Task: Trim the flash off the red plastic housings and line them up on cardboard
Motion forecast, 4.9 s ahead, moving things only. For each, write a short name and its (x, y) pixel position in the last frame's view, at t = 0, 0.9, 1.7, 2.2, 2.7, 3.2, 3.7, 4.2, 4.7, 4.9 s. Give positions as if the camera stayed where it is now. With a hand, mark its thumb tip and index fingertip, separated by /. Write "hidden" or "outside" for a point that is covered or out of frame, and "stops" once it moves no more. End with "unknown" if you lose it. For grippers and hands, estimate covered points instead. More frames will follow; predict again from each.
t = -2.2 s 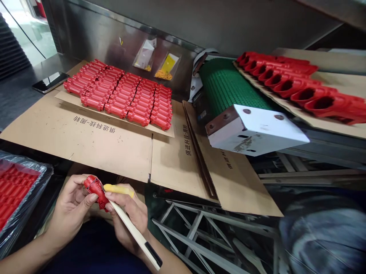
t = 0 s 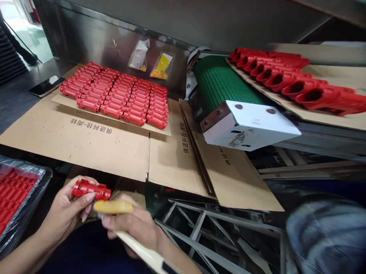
cream utility knife: (140, 250) (132, 241) (139, 231) (140, 210) (154, 198) (145, 198) (148, 209) (148, 208) (137, 202) (131, 200)
red plastic housing: (91, 191) (86, 201) (89, 190) (48, 116) (45, 119) (42, 122) stops
red plastic housing: (69, 91) (69, 91) (69, 91) (69, 91) (65, 117) (103, 189) (107, 189) (104, 196) stops
left hand: (96, 189)/(96, 184) (93, 200)/(90, 191) (91, 194)/(85, 179) (58, 112)/(51, 109) (70, 126)/(69, 121) (95, 191)/(90, 188) (95, 188)/(94, 186) (90, 170)/(97, 171) (100, 191)/(107, 181) (101, 193)/(107, 183)
right hand: (111, 232)/(104, 225) (111, 209)/(105, 202) (112, 215)/(106, 208) (128, 203)/(124, 194) (135, 184)/(130, 184) (114, 192)/(120, 197) (124, 189)/(123, 202) (118, 195)/(121, 207) (113, 195)/(114, 203) (104, 195)/(110, 205)

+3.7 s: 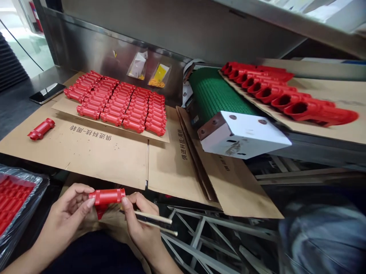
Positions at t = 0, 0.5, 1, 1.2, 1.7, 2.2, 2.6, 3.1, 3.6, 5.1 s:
cream utility knife: (149, 220) (148, 218) (137, 212) (131, 211) (132, 234) (135, 246) (130, 257) (130, 258) hidden (134, 260)
red plastic housing: (107, 199) (104, 206) (104, 203) (103, 205) (92, 193) (90, 194) (94, 202) (94, 202) (93, 198) (90, 198)
left hand: (95, 197)/(94, 196) (90, 178)/(96, 179) (100, 200)/(106, 190) (101, 203)/(107, 192) (93, 183)/(92, 176) (94, 180)/(95, 175) (100, 186)/(107, 182) (101, 187)/(106, 183) (98, 184)/(102, 182) (88, 192)/(79, 183)
right hand: (124, 198)/(123, 212) (118, 205)/(121, 217) (112, 205)/(113, 213) (104, 205)/(109, 215) (108, 218)/(106, 208) (108, 228)/(101, 219) (98, 240)/(88, 228) (99, 239)/(89, 232) unknown

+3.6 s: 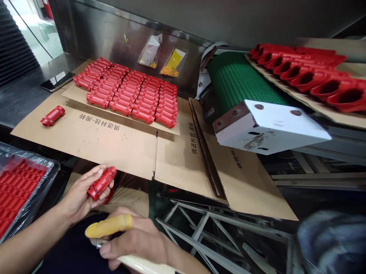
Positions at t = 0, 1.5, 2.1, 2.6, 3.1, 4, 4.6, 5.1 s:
cream utility knife: hidden (140, 242) (151, 196) (139, 225) (135, 230) (164, 196) (151, 234) (146, 228)
red plastic housing: (102, 183) (98, 182) (103, 187) (101, 184) (100, 185) (100, 196) (93, 189) (93, 189)
left hand: (107, 171)/(110, 170) (97, 178)/(88, 169) (101, 191)/(94, 178) (100, 185)/(94, 177) (103, 188)/(98, 183) (101, 179)/(107, 172) (100, 189)/(96, 179) (101, 188)/(96, 179)

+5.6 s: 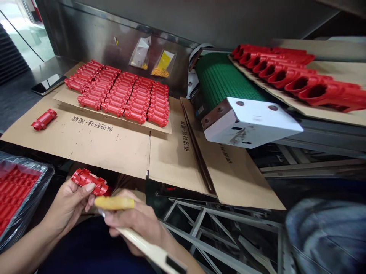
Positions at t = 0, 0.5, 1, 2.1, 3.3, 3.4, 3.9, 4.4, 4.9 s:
cream utility knife: (143, 245) (135, 233) (135, 234) (142, 225) (146, 213) (153, 213) (153, 197) (163, 192) (142, 191)
red plastic housing: (90, 183) (86, 195) (85, 196) (85, 187) (96, 190) (83, 173) (57, 117) (52, 122) (52, 122)
red plastic housing: (75, 85) (75, 85) (75, 85) (75, 85) (75, 85) (75, 85) (75, 85) (60, 87) (107, 184)
left hand: (96, 182)/(91, 191) (97, 196)/(90, 186) (96, 196)/(90, 186) (93, 187)/(87, 176) (90, 185)/(94, 168) (84, 169)/(77, 147) (67, 114)/(53, 99) (66, 97)/(61, 92) (101, 187)/(101, 183)
right hand: (109, 230)/(104, 226) (112, 204)/(107, 192) (111, 205)/(106, 194) (112, 207)/(108, 196) (121, 197)/(117, 187) (127, 193)/(123, 185) (138, 186)/(135, 180) (144, 179)/(137, 186) (116, 185)/(121, 191)

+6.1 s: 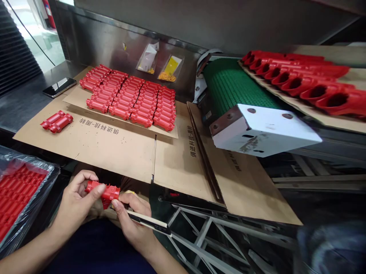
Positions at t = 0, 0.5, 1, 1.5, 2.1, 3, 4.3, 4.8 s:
cream utility knife: (143, 219) (146, 214) (147, 208) (151, 243) (134, 241) (136, 239) (139, 235) (140, 236)
red plastic housing: (103, 192) (105, 193) (108, 188) (95, 183) (91, 188) (98, 190) (94, 186) (94, 186)
left hand: (104, 183)/(98, 180) (112, 203)/(110, 188) (104, 199)/(99, 179) (92, 175)/(92, 164) (97, 174)/(103, 169) (103, 175)/(111, 175) (98, 186)/(85, 177) (98, 186)/(85, 178)
right hand: (114, 200)/(113, 207) (116, 198)/(115, 205) (122, 193)/(122, 202) (117, 218)/(111, 207) (103, 224)/(95, 214) (105, 223)/(97, 214) (115, 206)/(110, 196) (116, 206)/(110, 198)

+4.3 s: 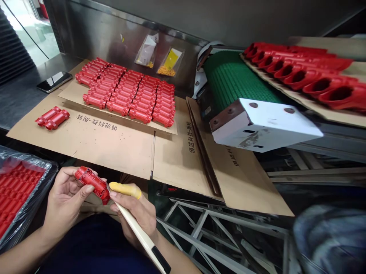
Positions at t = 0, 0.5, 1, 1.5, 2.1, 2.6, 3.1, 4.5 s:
cream utility knife: (139, 232) (140, 233) (143, 232) (148, 210) (138, 228) (135, 231) (150, 215) (142, 227)
red plastic housing: (92, 184) (92, 184) (92, 184) (96, 186) (98, 187) (97, 187) (101, 192) (88, 194)
left hand: (96, 184)/(83, 175) (96, 184)/(83, 176) (94, 184)/(82, 175) (96, 184)/(88, 173) (101, 189)/(96, 184) (101, 191)/(96, 186) (100, 191)/(92, 179) (100, 189)/(94, 186)
right hand: (114, 204)/(109, 194) (115, 204)/(109, 196) (116, 205)/(113, 197) (117, 195)/(116, 192) (112, 200)/(108, 191) (112, 199)/(105, 193) (121, 193)/(118, 188) (114, 204)/(107, 195)

